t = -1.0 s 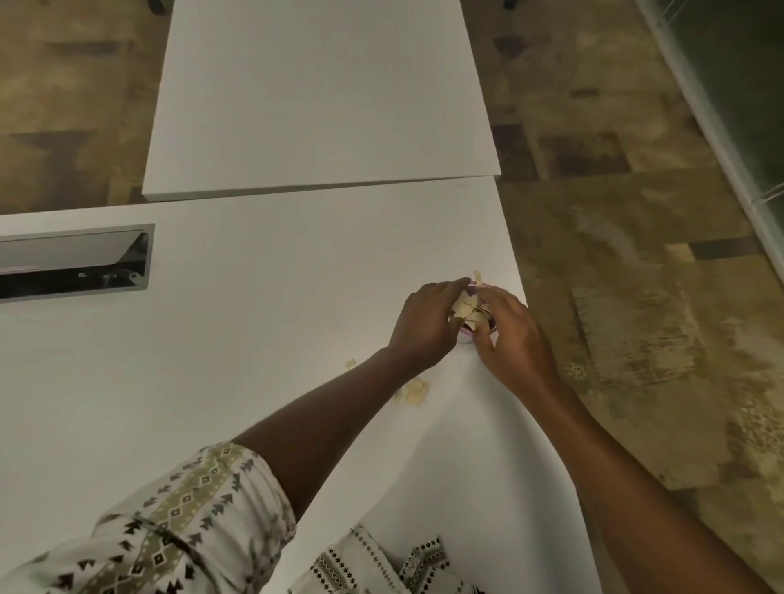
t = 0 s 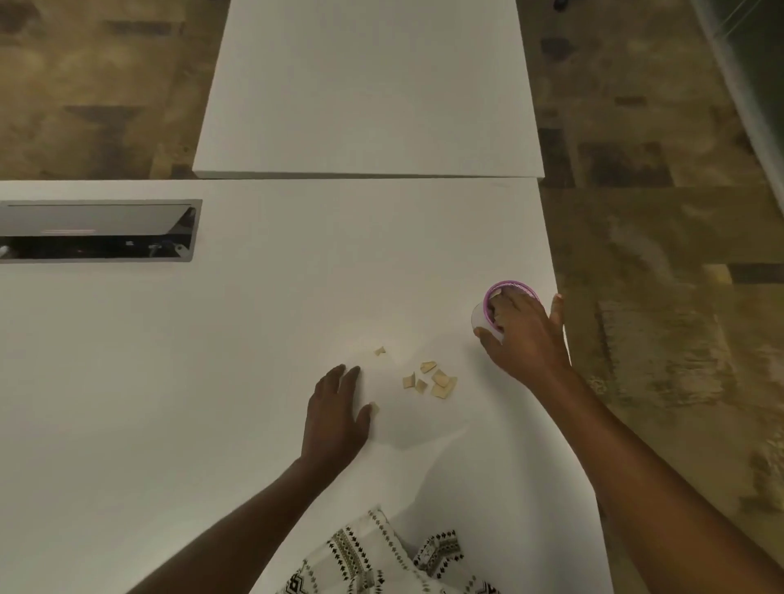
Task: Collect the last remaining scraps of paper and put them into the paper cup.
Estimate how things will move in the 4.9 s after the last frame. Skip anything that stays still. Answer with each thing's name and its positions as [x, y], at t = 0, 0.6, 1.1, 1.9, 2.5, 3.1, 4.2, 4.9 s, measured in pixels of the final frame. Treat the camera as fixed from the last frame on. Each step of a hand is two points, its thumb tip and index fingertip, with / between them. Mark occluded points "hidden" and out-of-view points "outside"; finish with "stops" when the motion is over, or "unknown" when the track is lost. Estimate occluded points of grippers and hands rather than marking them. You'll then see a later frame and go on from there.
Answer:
small bunch of tan paper scraps: [423, 377] [412, 377] [416, 374] [423, 369] [521, 304] hidden hidden hidden
large tan paper scrap: [445, 388] [445, 388] [445, 388] [445, 388] [445, 388] [445, 388] [306, 437] [399, 406]
tan paper scrap: hidden [359, 391] hidden hidden [500, 312] hidden hidden hidden
tan paper scrap: [374, 408] [374, 408] [374, 408] [374, 408] [374, 408] [374, 408] hidden [313, 459]
left hand: [370, 406]/[353, 369] [374, 419]/[342, 378] [354, 451]/[368, 410] [349, 413]/[359, 412] [480, 304]/[493, 306] [457, 304]/[471, 292] [298, 446]/[298, 422] [317, 458]/[312, 445]
right hand: [482, 328]/[496, 302] [405, 408]/[430, 358] [397, 384]/[365, 364] [434, 363]/[426, 359] [524, 302]/[525, 297] [536, 300]/[527, 288] [341, 441]/[328, 428] [422, 385]/[415, 379]

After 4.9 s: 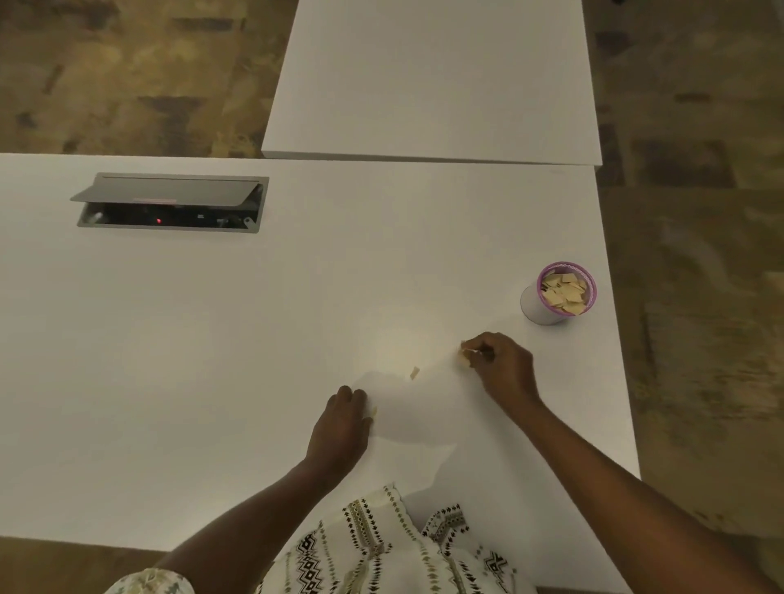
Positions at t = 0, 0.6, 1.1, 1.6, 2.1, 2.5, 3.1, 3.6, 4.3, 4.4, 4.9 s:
large tan paper scrap: [466, 358] [583, 282] hidden hidden hidden hidden hidden hidden hidden hidden hidden
tiny tan paper scrap: [414, 374] [414, 374] [414, 374] [414, 374] [414, 374] [438, 358] [475, 333] [508, 312] hidden hidden hidden
left hand: [368, 418]/[363, 406] [378, 394]/[382, 396] [421, 371]/[418, 374] [415, 376]/[419, 375] [382, 388]/[381, 386] [397, 378]/[408, 371] [402, 384]/[410, 380] [489, 320]/[485, 320] [535, 291]/[542, 286] [511, 310]/[513, 304] [402, 434]/[395, 392]
right hand: [472, 357]/[466, 350] [589, 284]/[583, 278] [592, 296]/[587, 283] [503, 385]/[494, 378] [437, 374]/[438, 375] [445, 369]/[440, 369] [443, 379]/[441, 375] [551, 308]/[548, 306] [599, 304]/[592, 299] [578, 322]/[576, 317] [433, 435]/[451, 394]

